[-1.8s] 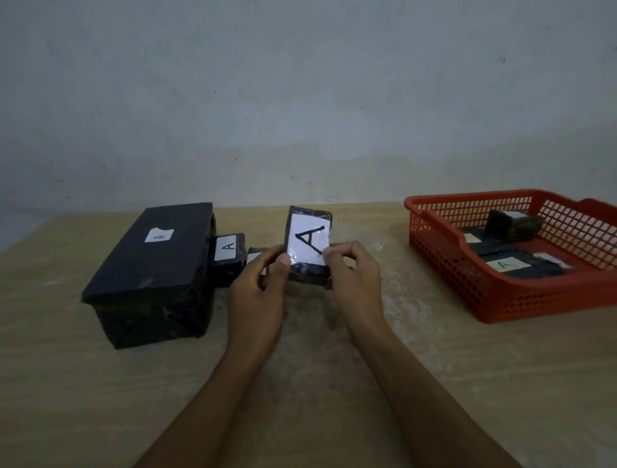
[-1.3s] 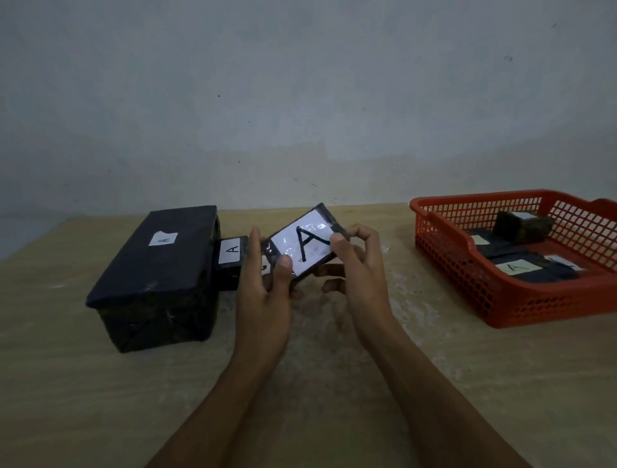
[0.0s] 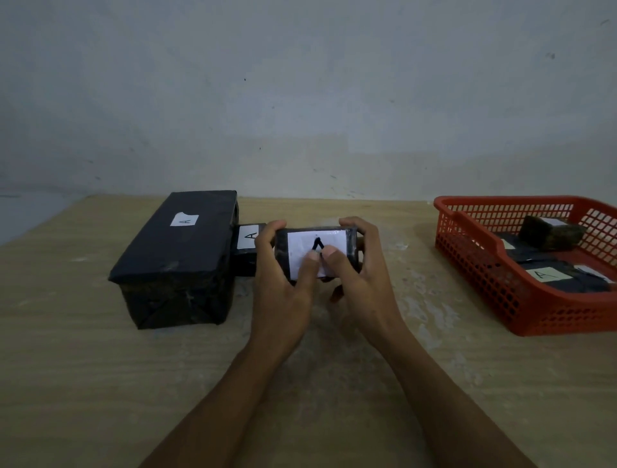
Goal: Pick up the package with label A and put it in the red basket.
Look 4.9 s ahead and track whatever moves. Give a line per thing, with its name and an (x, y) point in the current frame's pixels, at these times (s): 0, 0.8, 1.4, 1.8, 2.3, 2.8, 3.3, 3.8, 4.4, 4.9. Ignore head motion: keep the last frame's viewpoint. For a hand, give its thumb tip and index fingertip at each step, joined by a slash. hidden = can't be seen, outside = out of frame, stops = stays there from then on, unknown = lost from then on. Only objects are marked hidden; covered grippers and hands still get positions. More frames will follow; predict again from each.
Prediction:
black wrapped package with large A label: (317, 253) (316, 259) (319, 250) (330, 252) (330, 251) (320, 253) (317, 259) (310, 248) (322, 257) (324, 263)
left hand: (314, 249)/(285, 218) (282, 242)/(296, 236) (307, 245)/(286, 218) (300, 246)/(301, 232) (303, 244)/(303, 234) (308, 240)/(295, 232) (292, 239)/(300, 235) (295, 247)/(280, 216) (306, 245)/(295, 218) (309, 245)/(308, 227)
right hand: (327, 242)/(339, 220) (331, 234)/(340, 215) (352, 239)/(339, 227) (360, 237)/(354, 238) (338, 232)/(344, 233) (318, 243)/(333, 231) (337, 243)/(329, 237) (341, 237)/(343, 215) (357, 234)/(352, 229) (354, 225)/(344, 231)

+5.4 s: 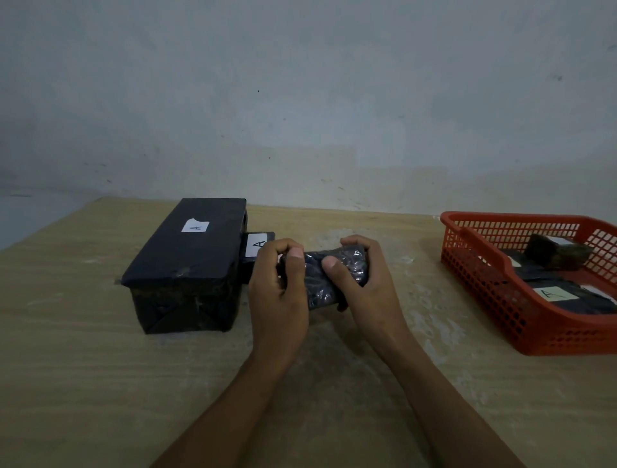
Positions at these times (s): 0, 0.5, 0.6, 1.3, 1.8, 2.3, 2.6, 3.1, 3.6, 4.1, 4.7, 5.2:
black wrapped package with large A label: (324, 276) (315, 271) (316, 269) (334, 259) (331, 261) (330, 265) (331, 266) (331, 268) (346, 261) (347, 258) (343, 264) (331, 261)
left hand: (296, 249)/(302, 248) (300, 246)/(291, 240) (303, 246)/(286, 231) (327, 258)/(298, 213) (313, 250)/(309, 231) (318, 261)/(309, 237) (319, 260)/(313, 240) (287, 249)/(313, 245) (325, 252)/(317, 218) (336, 266)/(321, 237) (324, 264)/(335, 246) (303, 255)/(325, 261)
right hand: (327, 259)/(340, 240) (308, 271)/(332, 228) (313, 266)/(335, 228) (358, 235)/(359, 219) (342, 264)/(344, 241) (336, 266)/(342, 244) (342, 263)/(342, 245) (363, 248)/(347, 237) (393, 239)/(372, 223) (370, 244)/(367, 223) (357, 248)/(352, 230) (313, 265)/(336, 220)

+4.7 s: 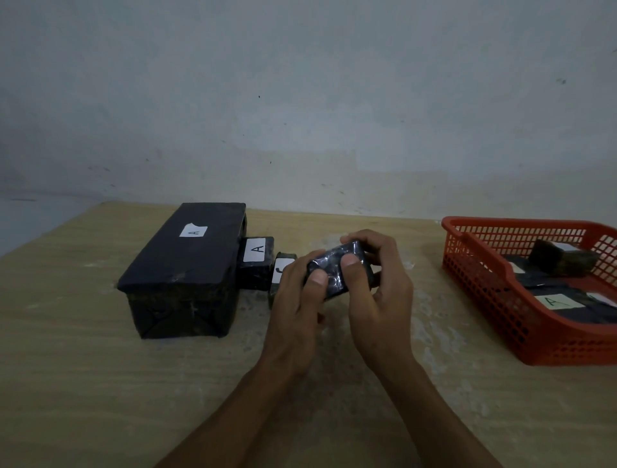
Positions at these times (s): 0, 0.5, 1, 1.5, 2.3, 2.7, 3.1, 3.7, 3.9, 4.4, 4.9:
black wrapped package with large A label: (338, 270) (326, 267) (336, 263) (336, 262) (342, 262) (337, 262) (335, 264) (336, 265) (335, 266) (332, 264) (335, 270)
left hand: (319, 270)/(332, 252) (297, 261)/(322, 267) (294, 253)/(326, 251) (326, 262)/(324, 248) (317, 264)/(322, 250) (299, 256)/(318, 249) (301, 257)/(317, 247) (301, 260)/(317, 250) (300, 261)/(318, 252) (296, 261)/(318, 250) (302, 261)/(319, 249)
right hand: (353, 255)/(348, 236) (308, 271)/(332, 226) (335, 253)/(348, 218) (343, 253)/(357, 220) (372, 243)/(371, 218) (358, 247)/(362, 215) (335, 250)/(362, 217) (321, 258)/(364, 217) (323, 259)/(361, 218) (318, 261)/(360, 215) (346, 257)/(344, 242)

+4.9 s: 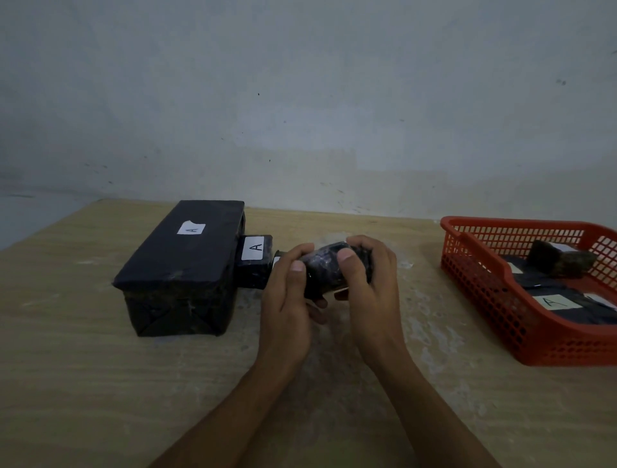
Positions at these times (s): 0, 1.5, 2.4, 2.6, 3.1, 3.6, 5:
black wrapped package with large A label: (333, 269) (335, 259) (381, 307) (423, 329) outside outside (595, 276)
left hand: (300, 259)/(317, 248) (315, 262)/(304, 236) (340, 289)/(339, 250) (375, 313)/(372, 268) (468, 329)/(454, 279) (545, 288)/(523, 257) (533, 284)/(520, 269)
right hand: (344, 256)/(342, 241) (348, 253)/(367, 230) (364, 332)/(404, 253) (403, 353)/(437, 267) outside outside (598, 259)/(602, 256)

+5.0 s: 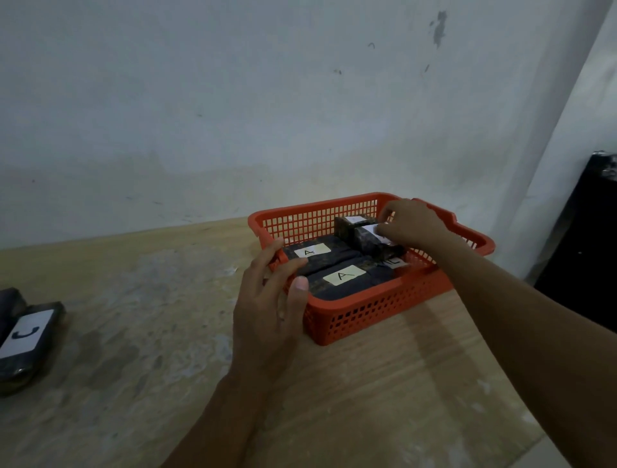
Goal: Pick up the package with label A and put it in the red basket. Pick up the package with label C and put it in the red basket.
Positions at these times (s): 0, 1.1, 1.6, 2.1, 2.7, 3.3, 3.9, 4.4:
black wrapped package with large A label: (379, 240) (366, 246) stops
slim black wrapped package with C label: (26, 344) (26, 344) (26, 344) (17, 343) (86, 317) (72, 325) (57, 338) (61, 343)
left hand: (295, 273)/(300, 256) outside (10, 355)/(9, 331) outside (3, 344)/(8, 322) (21, 341)/(7, 312) (8, 342)/outside outside/(5, 323)
right hand: (376, 226)/(380, 222) (32, 375)/(49, 359) (31, 369)/(37, 353) (43, 360)/(31, 357) (99, 306)/(117, 287) (106, 293)/(107, 292) (91, 308)/(75, 314) (74, 313)/(76, 315)

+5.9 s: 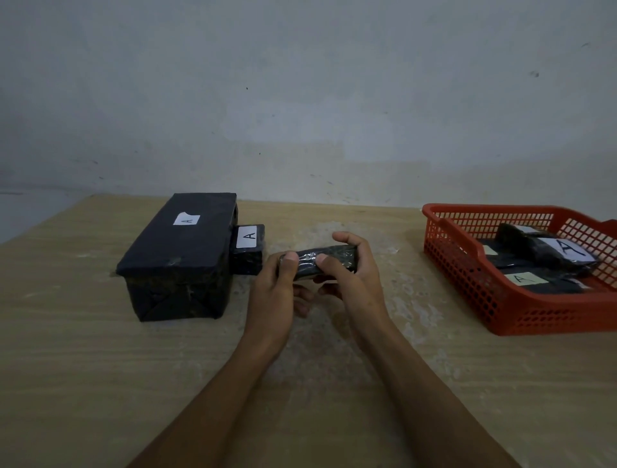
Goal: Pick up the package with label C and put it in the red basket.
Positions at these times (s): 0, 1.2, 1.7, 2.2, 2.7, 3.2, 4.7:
slim black wrapped package with C label: (317, 262) (298, 263) (312, 272) (316, 273) (311, 271) stops
left hand: (291, 253)/(304, 256) (277, 248)/(285, 252) (298, 260)/(297, 249) (307, 260)/(304, 254) (296, 253)/(298, 254) (292, 256)/(299, 255) (284, 268)/(304, 255)
right hand: (319, 255)/(331, 234) (327, 244)/(315, 235) (327, 258)/(320, 241) (320, 258)/(324, 240) (336, 263)/(320, 247) (314, 256)/(320, 244) (307, 263)/(316, 254)

